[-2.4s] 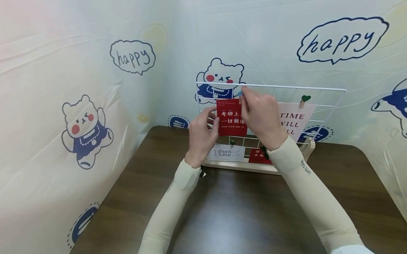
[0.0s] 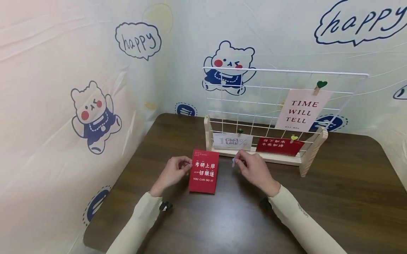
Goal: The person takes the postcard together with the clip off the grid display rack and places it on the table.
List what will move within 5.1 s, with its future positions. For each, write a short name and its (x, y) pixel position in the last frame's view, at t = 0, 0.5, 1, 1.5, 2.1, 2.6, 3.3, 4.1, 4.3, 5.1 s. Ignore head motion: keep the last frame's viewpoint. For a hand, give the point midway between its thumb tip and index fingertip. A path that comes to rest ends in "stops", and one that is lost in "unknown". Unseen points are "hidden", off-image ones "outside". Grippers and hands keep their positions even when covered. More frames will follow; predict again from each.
red portrait postcard (YOU CAN DO IT): (204, 171) (193, 181) (189, 181) (189, 180) (188, 182) (199, 182) stops
blue heart clip: (234, 162) (228, 169) stops
left hand: (187, 165) (177, 174) (173, 176) (172, 173) (169, 174) (192, 159) (249, 126) (282, 105) stops
right hand: (229, 162) (224, 168) (222, 168) (222, 167) (224, 167) (239, 155) (279, 119) (315, 84) (318, 81) (311, 81)

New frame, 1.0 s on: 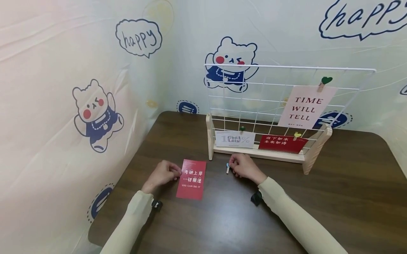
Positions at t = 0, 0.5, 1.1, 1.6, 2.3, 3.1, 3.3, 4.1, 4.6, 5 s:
red portrait postcard (YOU CAN DO IT): (191, 179) (191, 178) (189, 181) (200, 181) stops
pale TIME WILL TELL postcard: (306, 107) (306, 107) (306, 107) (306, 107) (306, 107) (306, 107) (310, 108) (310, 107) (307, 108) (288, 125)
green heart clip: (325, 83) (325, 83) (325, 83) (325, 83) (325, 83) (326, 81) (326, 81) (324, 80) (323, 78) (312, 93)
left hand: (175, 174) (174, 172) (172, 172) (194, 157) (252, 124) (285, 103) (286, 101) (286, 100) (284, 101) (265, 115)
right hand: (224, 166) (224, 166) (226, 166) (241, 153) (282, 117) (320, 81) (323, 77) (315, 78) (316, 73) (307, 89)

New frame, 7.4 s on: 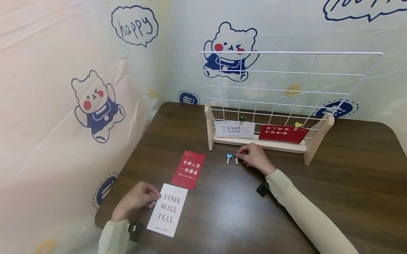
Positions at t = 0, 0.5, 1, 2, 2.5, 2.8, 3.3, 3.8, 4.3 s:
left hand: (154, 197) (152, 197) (155, 199) (179, 160) (203, 137) (211, 133) (214, 128) (211, 123) (210, 125)
right hand: (231, 156) (231, 155) (232, 156) (234, 153) (238, 140) (241, 128) (239, 121) (236, 119) (234, 120)

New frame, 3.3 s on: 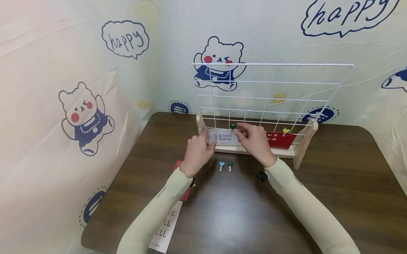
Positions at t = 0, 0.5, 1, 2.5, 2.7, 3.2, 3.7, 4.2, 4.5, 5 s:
white Good Luck postcard: (226, 138) (225, 137) (224, 137) (222, 141) (222, 145) (218, 161) (215, 185) (217, 189) (216, 188) (214, 187)
green heart clip: (233, 128) (233, 128) (232, 129) (236, 132) (240, 134) (249, 143) (244, 162) (241, 166) (239, 166) (238, 166)
left hand: (206, 136) (203, 131) (202, 132) (200, 138) (199, 141) (194, 155) (193, 172) stops
right hand: (230, 128) (227, 126) (225, 127) (228, 131) (233, 133) (243, 141) (238, 160) (236, 165) stops

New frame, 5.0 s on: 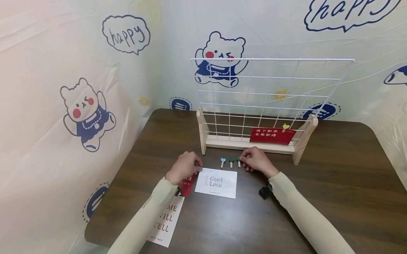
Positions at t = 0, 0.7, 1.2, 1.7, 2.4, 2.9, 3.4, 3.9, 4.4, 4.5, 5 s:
white Good Luck postcard: (216, 183) (226, 183) stops
red landscape postcard with Chinese text: (273, 136) (273, 136) (273, 136) (273, 136) (277, 136) (277, 134) (277, 136) (270, 145) (251, 165) (249, 169) (236, 192)
yellow heart clip: (286, 128) (286, 128) (286, 128) (286, 128) (287, 127) (287, 128) (285, 127) (282, 131) (269, 142) (265, 145) (250, 160)
left hand: (196, 169) (206, 159) (231, 142) (245, 135) (249, 133) (249, 130) (248, 132) (236, 139) (220, 159) (217, 163) (207, 183)
right hand: (235, 160) (236, 160) (243, 155) (266, 139) (279, 125) (280, 125) (280, 124) (277, 127) (264, 139) (259, 142) (245, 158)

